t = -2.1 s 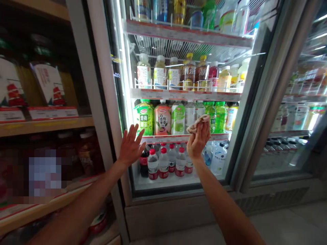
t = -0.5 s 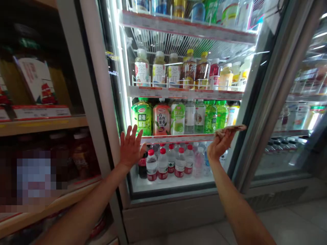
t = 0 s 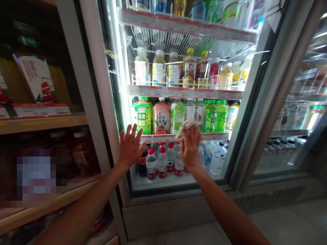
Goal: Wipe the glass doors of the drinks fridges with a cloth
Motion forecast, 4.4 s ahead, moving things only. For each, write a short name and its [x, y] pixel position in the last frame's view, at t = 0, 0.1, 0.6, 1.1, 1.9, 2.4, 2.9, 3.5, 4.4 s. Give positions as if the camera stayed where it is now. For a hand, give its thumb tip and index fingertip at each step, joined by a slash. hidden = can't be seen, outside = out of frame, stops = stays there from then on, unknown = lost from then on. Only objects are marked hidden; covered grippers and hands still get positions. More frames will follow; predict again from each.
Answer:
beige cleaning cloth: [188, 128] [164, 144] [182, 117] [151, 98] [169, 108] [175, 130] [179, 149] [223, 104] [167, 109]
left hand: [145, 142]/[142, 130] [145, 142]/[143, 130] [145, 142]/[143, 130] [122, 144]/[116, 129] [138, 135]/[135, 120] [142, 136]/[140, 123] [143, 137]/[141, 123] [142, 135]/[141, 123] [138, 117]/[134, 101]
right hand: [186, 141]/[186, 130] [174, 151]/[167, 143] [175, 130]/[174, 118] [148, 121]/[142, 108] [163, 132]/[158, 121] [173, 145]/[167, 137] [185, 151]/[176, 146] [215, 116]/[219, 103] [180, 115]/[173, 103]

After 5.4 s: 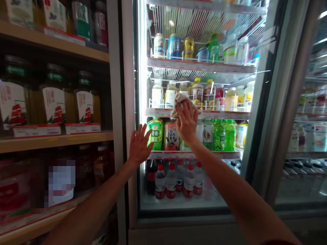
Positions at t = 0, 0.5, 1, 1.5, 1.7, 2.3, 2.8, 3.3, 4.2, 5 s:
beige cleaning cloth: [183, 103] [164, 149] [183, 140] [206, 127] [197, 147] [235, 144] [176, 163] [194, 154] [185, 137] [170, 125]
left hand: [153, 143]/[152, 130] [153, 144]/[152, 131] [153, 144]/[153, 131] [157, 148]/[158, 136] unknown
right hand: [178, 124]/[176, 111] [173, 152]/[163, 146] [184, 151]/[178, 142] [196, 143]/[197, 132] [202, 151]/[199, 142] [221, 154]/[228, 145] [188, 167]/[184, 159] [188, 164]/[187, 155] [194, 152]/[201, 141] [199, 153]/[202, 142]

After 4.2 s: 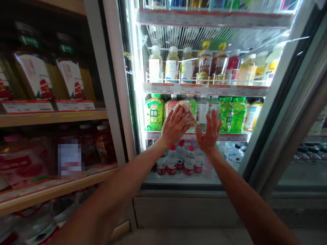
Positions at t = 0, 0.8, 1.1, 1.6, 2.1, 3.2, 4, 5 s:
beige cleaning cloth: [185, 114] [167, 99] [161, 91] [142, 79] [168, 124] [169, 137] [172, 134] [176, 106]
left hand: [186, 124]/[187, 111] [173, 119]/[175, 105] [163, 104]/[167, 96] [156, 107]/[161, 96] [160, 125]/[169, 122] [161, 135]/[168, 135] [162, 129]/[171, 128] [170, 114]/[180, 107]
right hand: [195, 131]/[203, 117] [201, 132]/[204, 120] stops

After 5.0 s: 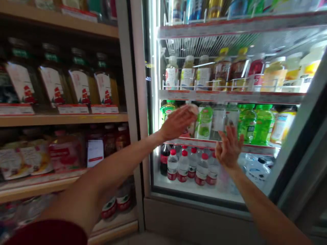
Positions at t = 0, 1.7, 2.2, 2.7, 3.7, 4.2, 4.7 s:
beige cleaning cloth: [191, 112] [303, 102] [220, 128] [195, 146] [234, 155] [257, 151] hidden
left hand: [184, 120]/[194, 113] [169, 134]/[170, 120] [169, 134]/[169, 120] [168, 141]/[169, 130] [169, 146]/[168, 134] stops
right hand: [218, 142]/[219, 131] [274, 111]/[295, 93] [216, 135]/[217, 124] [202, 154]/[196, 145] [222, 160]/[222, 150] [233, 156]/[240, 146] unknown

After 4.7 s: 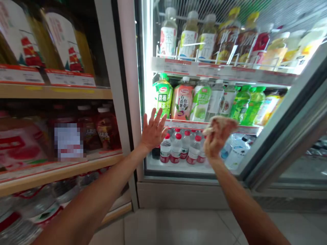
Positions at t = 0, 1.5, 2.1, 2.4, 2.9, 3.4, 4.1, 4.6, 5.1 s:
beige cleaning cloth: hidden [241, 138] [197, 142] [252, 143] [236, 145] [187, 152] [172, 148] [184, 149] [241, 152]
left hand: [167, 129]/[168, 115] [168, 136]/[170, 125] [167, 144]/[168, 134] [173, 148]/[175, 140] [177, 150]/[181, 142] [171, 152]/[177, 144] [155, 156]/[158, 148] [157, 157]/[160, 149] [166, 159]/[172, 150]

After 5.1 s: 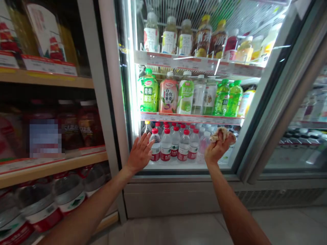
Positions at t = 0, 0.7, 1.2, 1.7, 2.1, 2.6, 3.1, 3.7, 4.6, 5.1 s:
beige cleaning cloth: [223, 137] [210, 123] [184, 123] [225, 102] [222, 78] [158, 2] outside outside outside outside
left hand: [150, 151]/[156, 140] [172, 138]/[176, 127] [163, 128]/[165, 115] [155, 113]/[153, 98] [159, 101]/[159, 84] [118, 4]/outside outside outside outside outside
right hand: [206, 141]/[212, 131] [196, 132]/[198, 121] [182, 129]/[181, 118] [212, 107]/[221, 96] [207, 92]/[217, 74] [151, 22]/outside outside outside outside outside

